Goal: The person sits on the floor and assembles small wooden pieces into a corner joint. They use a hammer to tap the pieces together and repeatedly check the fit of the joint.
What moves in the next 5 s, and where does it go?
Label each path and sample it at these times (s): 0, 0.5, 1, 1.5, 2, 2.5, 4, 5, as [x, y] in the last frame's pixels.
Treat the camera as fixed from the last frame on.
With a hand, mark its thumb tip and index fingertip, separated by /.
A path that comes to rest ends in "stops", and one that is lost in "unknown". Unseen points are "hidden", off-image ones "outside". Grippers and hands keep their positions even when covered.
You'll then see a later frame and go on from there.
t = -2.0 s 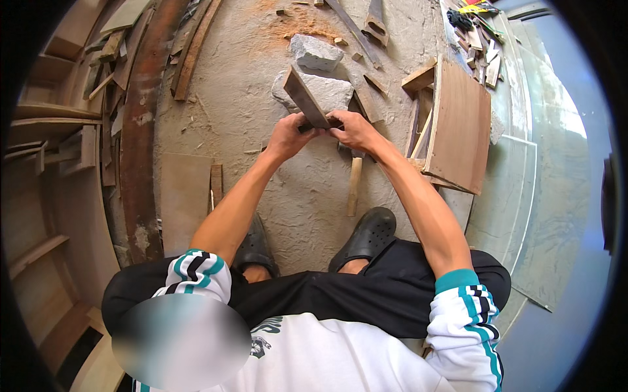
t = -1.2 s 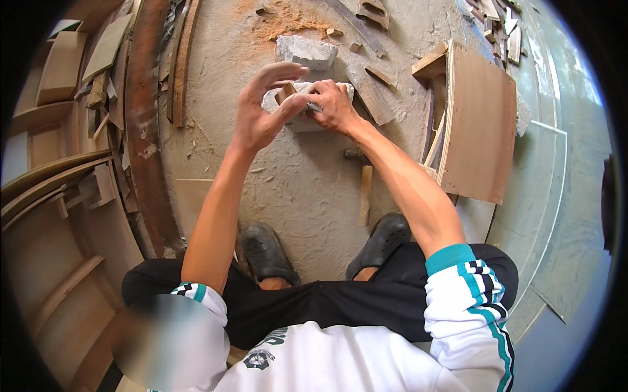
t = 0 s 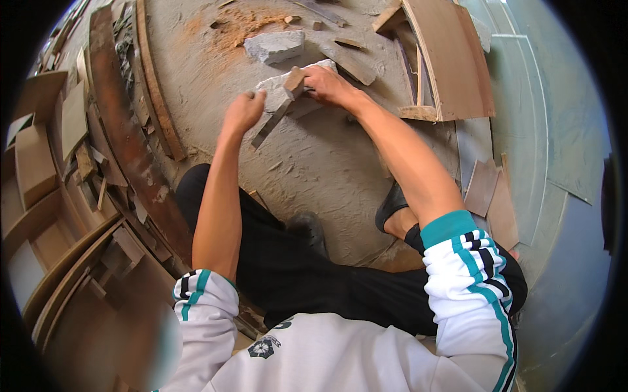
mitered dark wood strip: [272, 122] [279, 140] [286, 148] [288, 137] [274, 145] [261, 172] [279, 156] [311, 150]
mitered brown wood strip: [294, 82] [341, 90] [373, 117] [371, 102] [356, 90] [346, 83] [359, 86] [366, 103]
left hand: [269, 90]/[261, 103] [295, 103]/[291, 112] [318, 101]/[325, 96] [331, 85]/[333, 83] [318, 77]/[319, 72] [285, 58]/[308, 67] [270, 46]/[319, 77] [281, 51]/[328, 89]
right hand: [309, 94]/[300, 86] [312, 93]/[301, 86] [329, 99]/[304, 81] [360, 103]/[347, 73] [347, 96]/[334, 69] [332, 88]/[312, 54] [350, 90]/[322, 54] [359, 111]/[335, 67]

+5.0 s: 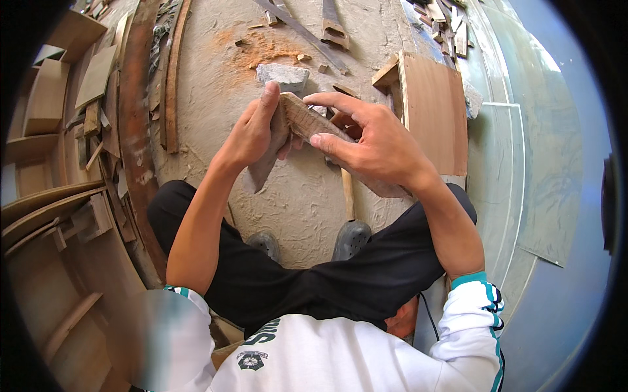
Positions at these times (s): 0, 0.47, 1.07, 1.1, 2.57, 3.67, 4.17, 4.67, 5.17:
claw hammer with wooden handle: [348, 192] [348, 192] [348, 192] [348, 192] [346, 176] [335, 118] [345, 118] [340, 141] [327, 142]
mitered dark wood strip: [269, 155] [276, 149] [266, 141] [266, 141] [278, 190] stops
mitered brown wood strip: [329, 135] [329, 128] [355, 121] [355, 121] [282, 129] [286, 114] [285, 117] [270, 149] [274, 150]
left hand: [273, 81]/[304, 120] [272, 77]/[305, 121] [260, 71]/[297, 101] [263, 72]/[297, 102] [299, 116]/[293, 129] [301, 121]/[283, 132] [294, 130]/[281, 139] [280, 151]/[271, 162] [283, 156]/[273, 165]
right hand: [321, 140]/[311, 103] [325, 139]/[320, 101] [372, 108]/[330, 104] [374, 109]/[329, 104] [341, 186]/[356, 181] [336, 122]/[342, 125] [336, 126]/[344, 133] [330, 144]/[339, 151] [320, 149]/[330, 152]

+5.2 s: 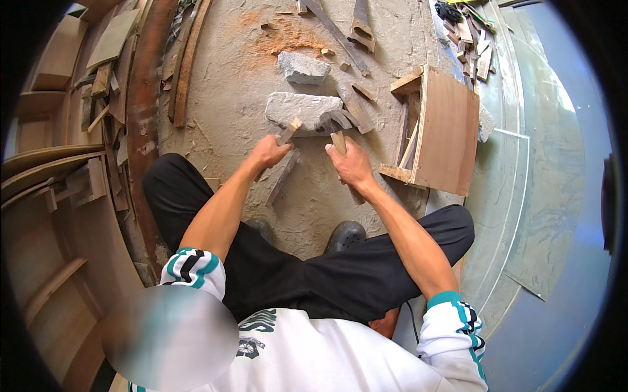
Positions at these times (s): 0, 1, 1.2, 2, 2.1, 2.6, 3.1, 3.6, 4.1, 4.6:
claw hammer with wooden handle: [339, 141] [332, 137] [324, 136] [328, 134] [335, 125] [334, 126] [323, 140] [323, 135] [326, 133] [330, 126]
right hand: [329, 146]/[339, 150] [319, 139]/[325, 137] [317, 139]/[324, 138] [320, 137]/[329, 132] [322, 129]/[330, 127] [319, 132]/[328, 125] [317, 141]/[325, 136] [317, 138]/[326, 133] [319, 135]/[327, 133] [322, 131]/[332, 131]

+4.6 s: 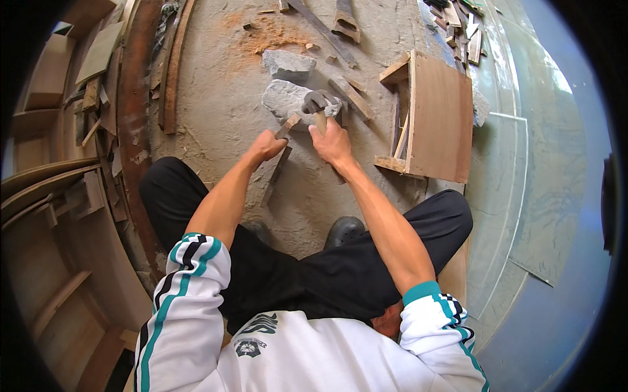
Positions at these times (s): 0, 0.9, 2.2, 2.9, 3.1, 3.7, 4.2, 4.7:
claw hammer with wooden handle: [321, 121] [330, 173] stops
mitered brown wood strip: [284, 130] [311, 108] [326, 135] [316, 173] [312, 179] [313, 182] [308, 179] [301, 168]
left hand: [285, 142]/[275, 148] [322, 125]/[319, 130] [329, 150]/[320, 115] [325, 198]/[304, 148] [329, 199]/[314, 143] [331, 201]/[320, 162] [334, 200]/[321, 159] [328, 190]/[311, 154]
right hand: [313, 127]/[324, 126] [329, 177]/[334, 168] [330, 152]/[335, 137] [320, 180]/[325, 170] [321, 179]/[322, 169] [322, 175]/[315, 166] [320, 176]/[315, 165] [314, 177]/[310, 163]

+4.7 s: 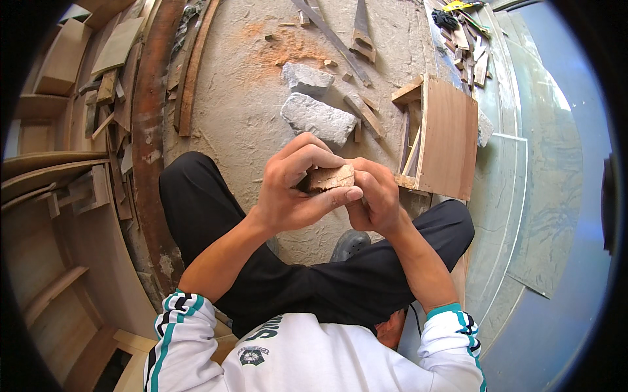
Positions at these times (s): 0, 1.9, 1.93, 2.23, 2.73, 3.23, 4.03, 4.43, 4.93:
mitered dark wood strip: [293, 204] [293, 204] [293, 204] [293, 204] [305, 178] [366, 223] [411, 330] [459, 308] [470, 281]
mitered brown wood strip: [331, 178] [317, 154] [318, 154] [331, 151] [345, 149] [362, 145] [363, 131] [362, 130] [366, 144]
left hand: [356, 200]/[342, 167] [315, 123]/[323, 137] [315, 124]/[322, 139] [302, 147]/[288, 156] [295, 151]/[295, 159] [308, 110]/[314, 110] [312, 123]/[317, 115] [314, 122]/[319, 114] [314, 128]/[320, 118]
right hand: [340, 188]/[340, 175] [316, 144]/[322, 141] [317, 146]/[323, 141] [332, 145]/[342, 136] [343, 139]/[344, 137] [355, 131]/[349, 135] [349, 122]/[351, 121] [349, 122]/[352, 116] [348, 127]/[344, 103]

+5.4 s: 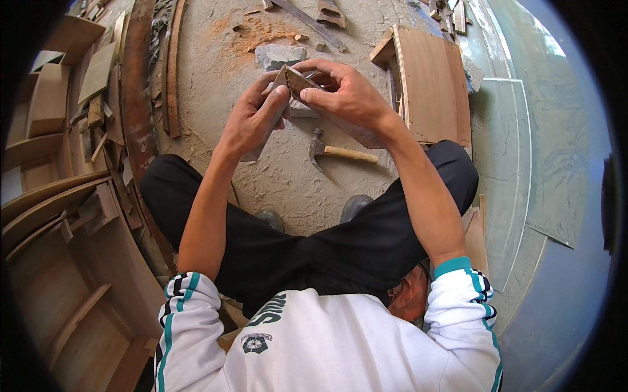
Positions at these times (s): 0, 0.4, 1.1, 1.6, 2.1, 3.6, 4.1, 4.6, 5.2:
mitered dark wood strip: [266, 120] [211, 193] [123, 261] [142, 207] [98, 209] [253, 104] [222, 88] [237, 120] [263, 146]
mitered brown wood strip: [331, 108] [326, 109] [325, 109] [328, 111] [321, 115] [346, 156] [343, 158] [327, 124] [247, 53]
left hand: [282, 88]/[290, 79] [282, 89]/[289, 80] [283, 87]/[291, 93] [289, 89]/[296, 101] [284, 101]/[292, 105] [311, 110]/[296, 120] [301, 100]/[298, 103] [268, 74]/[277, 95] [263, 73]/[276, 87]
right hand: [305, 96]/[297, 74] [303, 98]/[300, 78] [303, 101]/[302, 85] [307, 102]/[305, 88] [306, 118]/[304, 98] [310, 131]/[311, 112] [306, 131]/[320, 62] [314, 102]/[316, 72] [349, 57]/[330, 71]

